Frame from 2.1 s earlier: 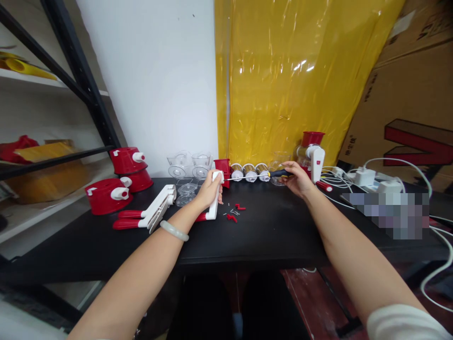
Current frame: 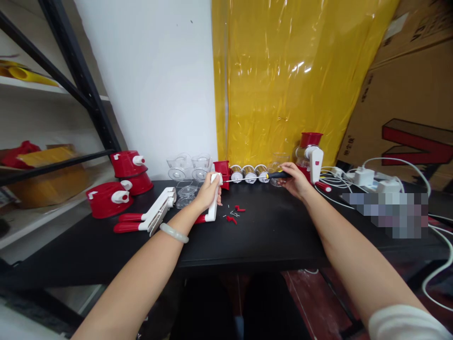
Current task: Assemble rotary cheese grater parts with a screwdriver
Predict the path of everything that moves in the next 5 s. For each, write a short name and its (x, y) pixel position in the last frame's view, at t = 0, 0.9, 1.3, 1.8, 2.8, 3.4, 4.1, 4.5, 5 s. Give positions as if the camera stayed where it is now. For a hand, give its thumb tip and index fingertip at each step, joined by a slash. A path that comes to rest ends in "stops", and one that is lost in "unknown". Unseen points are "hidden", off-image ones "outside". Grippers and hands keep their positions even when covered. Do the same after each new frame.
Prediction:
left hand: (221, 175)/(219, 177) (222, 176)/(221, 179) (222, 176)/(220, 178) (224, 177)/(223, 179) (225, 178)/(225, 180) (225, 178)/(225, 180) (227, 178)/(222, 176) (235, 194)/(226, 176) (234, 209)/(232, 190)

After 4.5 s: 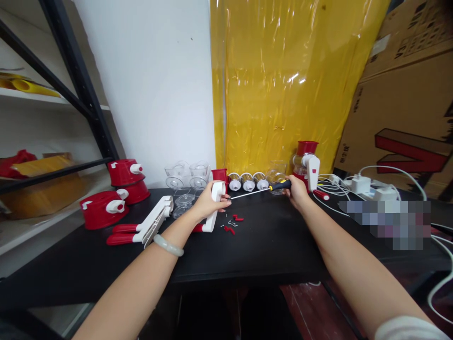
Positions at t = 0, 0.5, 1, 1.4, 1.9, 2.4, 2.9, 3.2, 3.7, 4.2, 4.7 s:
white crank handle with red grip: (212, 210) (213, 219) (211, 208) (219, 195) (217, 194) (218, 191) (216, 192) (215, 190) (212, 198) (211, 204) (211, 208)
left hand: (233, 203)/(224, 185) (232, 219)/(231, 199) (225, 195)/(220, 182) (224, 191)/(219, 173) (223, 192)/(219, 178) (224, 191)/(214, 177) (222, 191)/(211, 176) (221, 191)/(208, 175) (216, 192)/(211, 177) (216, 194)/(215, 178) (216, 198)/(216, 184)

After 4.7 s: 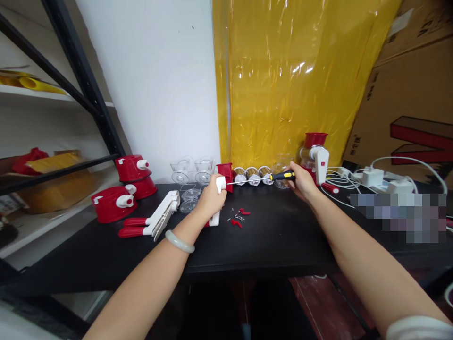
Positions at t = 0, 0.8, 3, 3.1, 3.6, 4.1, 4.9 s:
black and yellow screwdriver: (273, 178) (269, 178) (284, 174) (285, 174) (282, 173) (273, 175) (265, 181)
white crank handle with red grip: (217, 202) (214, 203) hidden (216, 185) (213, 184) (211, 188) (210, 203)
right hand: (289, 162)/(288, 172) (284, 169)/(285, 172) (306, 157)/(305, 165) (309, 157)/(308, 165) (305, 158)/(305, 165) (287, 162)/(290, 179) (277, 172)/(278, 179)

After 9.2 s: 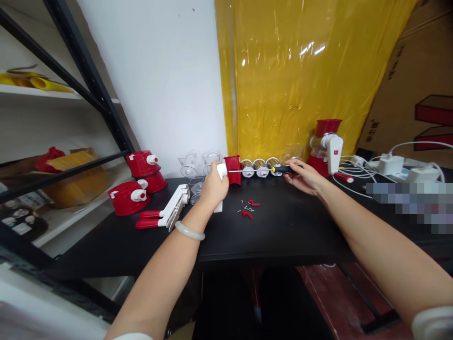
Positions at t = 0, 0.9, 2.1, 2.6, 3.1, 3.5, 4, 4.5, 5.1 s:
black and yellow screwdriver: (275, 169) (274, 173) (273, 173) (272, 176) (283, 165) (291, 166) (295, 164) (289, 164) (284, 166)
white crank handle with red grip: (219, 189) (220, 191) (219, 189) (218, 190) (222, 174) (226, 180) (227, 180) (225, 179) (223, 190)
left hand: (223, 177)/(221, 165) (224, 179)/(224, 168) (223, 179)/(222, 167) (224, 180)/(223, 168) (229, 173)/(218, 158) (237, 180)/(227, 175) (236, 179)/(228, 173) (229, 178)/(227, 160) (229, 181)/(230, 164)
right hand: (289, 162)/(288, 165) (290, 158)/(288, 170) (284, 168)/(289, 174) (284, 164)/(284, 174) (296, 154)/(296, 161) (302, 152)/(306, 158) (308, 150)/(311, 155) (305, 149)/(303, 158) (296, 156)/(298, 161)

